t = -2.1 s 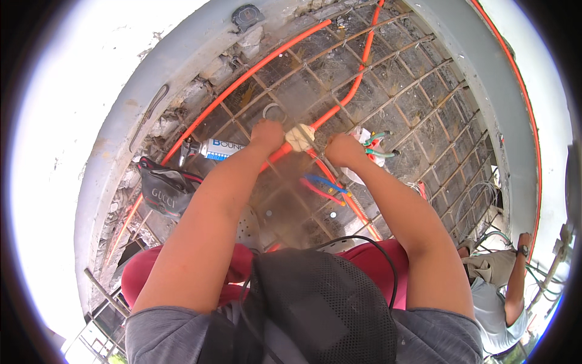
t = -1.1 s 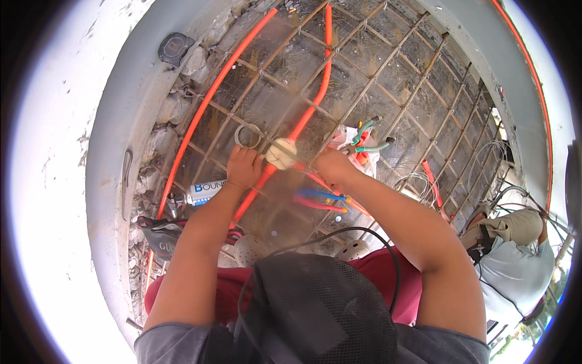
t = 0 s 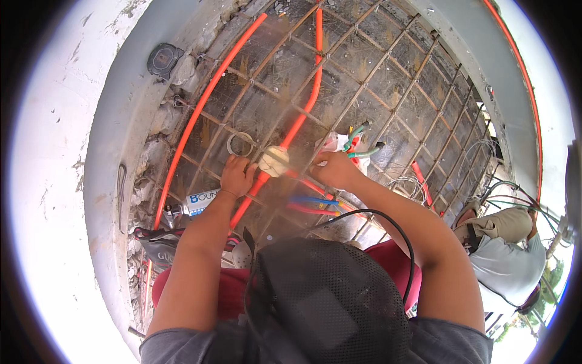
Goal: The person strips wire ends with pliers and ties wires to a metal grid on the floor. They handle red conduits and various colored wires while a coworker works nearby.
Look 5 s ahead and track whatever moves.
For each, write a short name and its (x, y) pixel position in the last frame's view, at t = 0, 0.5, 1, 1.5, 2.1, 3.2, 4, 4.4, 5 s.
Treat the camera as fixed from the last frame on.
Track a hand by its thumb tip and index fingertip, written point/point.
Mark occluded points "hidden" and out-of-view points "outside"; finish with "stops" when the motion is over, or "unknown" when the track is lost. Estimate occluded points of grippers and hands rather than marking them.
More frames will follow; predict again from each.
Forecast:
yellow and black screwdriver: (320, 164) (326, 166) (332, 169) (338, 172) hidden (305, 208) (332, 206) (346, 205) (380, 196)
thin silver tie wire: hidden hidden hidden hidden hidden hidden hidden (317, 134) (332, 136)
left hand: (254, 166)/(248, 165) (254, 166)/(248, 165) (253, 166)/(247, 165) (252, 166)/(246, 165) (254, 163)/(247, 163) (259, 168)/(248, 161) (232, 167)/(228, 166) (245, 163)/(247, 156) (249, 165)/(249, 154)
right hand: (317, 170)/(318, 169) (312, 176)/(316, 172) (314, 174)/(311, 167) (313, 169)/(310, 167) (306, 180)/(306, 176) (316, 166)/(318, 163) (306, 164)/(305, 157) (340, 146)/(337, 136) (322, 178)/(324, 172)

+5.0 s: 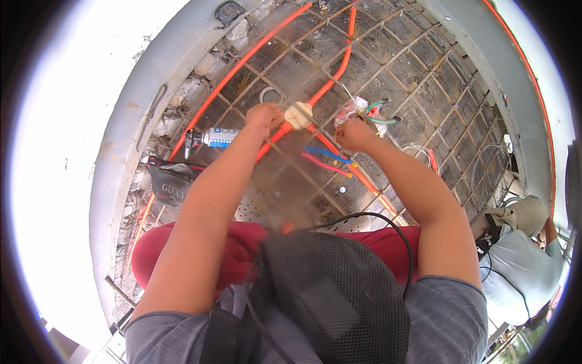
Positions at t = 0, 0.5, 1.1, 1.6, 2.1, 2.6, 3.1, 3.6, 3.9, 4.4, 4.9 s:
thin silver tie wire: (354, 102) (350, 91) (339, 59) (323, 67) (325, 80) (323, 83) (316, 81) (313, 82) (313, 83) (317, 87) (326, 109)
left hand: (276, 112)/(278, 104) (291, 70)/(292, 57) (311, 53)/(309, 57) (309, 81)/(310, 89) (315, 77)/(315, 78) (313, 83)/(314, 78) (309, 83)/(308, 85) (302, 77)/(306, 74) (302, 81)/(306, 78) (308, 87)/(310, 87) (313, 110)/(313, 108)
right hand: (340, 140)/(343, 136) (320, 124)/(321, 118) (313, 81)/(317, 75) (320, 83)/(318, 77) (332, 92)/(323, 81) (331, 97)/(322, 89) (332, 99)/(320, 82) (335, 96)/(326, 84) (334, 94)/(326, 85) (336, 101)/(326, 88) (346, 121)/(350, 121)

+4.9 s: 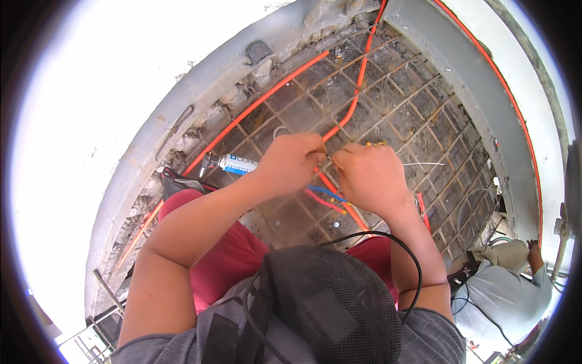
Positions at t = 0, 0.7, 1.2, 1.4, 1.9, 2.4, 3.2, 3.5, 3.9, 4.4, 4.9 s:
thin silver tie wire: (331, 157) (320, 169) (323, 161) (321, 155) (312, 148) (318, 151) (327, 160) (329, 162) (320, 156) (307, 134) (309, 138)
left hand: (321, 157)/(321, 155) (317, 172)/(313, 167) (312, 167)/(311, 168) (311, 158)/(310, 159) (305, 147)/(305, 149) (307, 150)/(308, 151) (319, 165)/(323, 161) (322, 169)/(328, 165) (307, 167)/(313, 161) (297, 135)/(300, 132) (302, 134)/(307, 133)
right hand: (344, 168)/(347, 168) (328, 174)/(327, 171) (325, 154)/(330, 153) (322, 146)/(327, 147) (319, 149)/(317, 145) (318, 160)/(316, 168) (338, 170)/(338, 167) (337, 164)/(335, 161) (320, 154)/(324, 155) (313, 133)/(306, 135) (312, 135)/(305, 136)

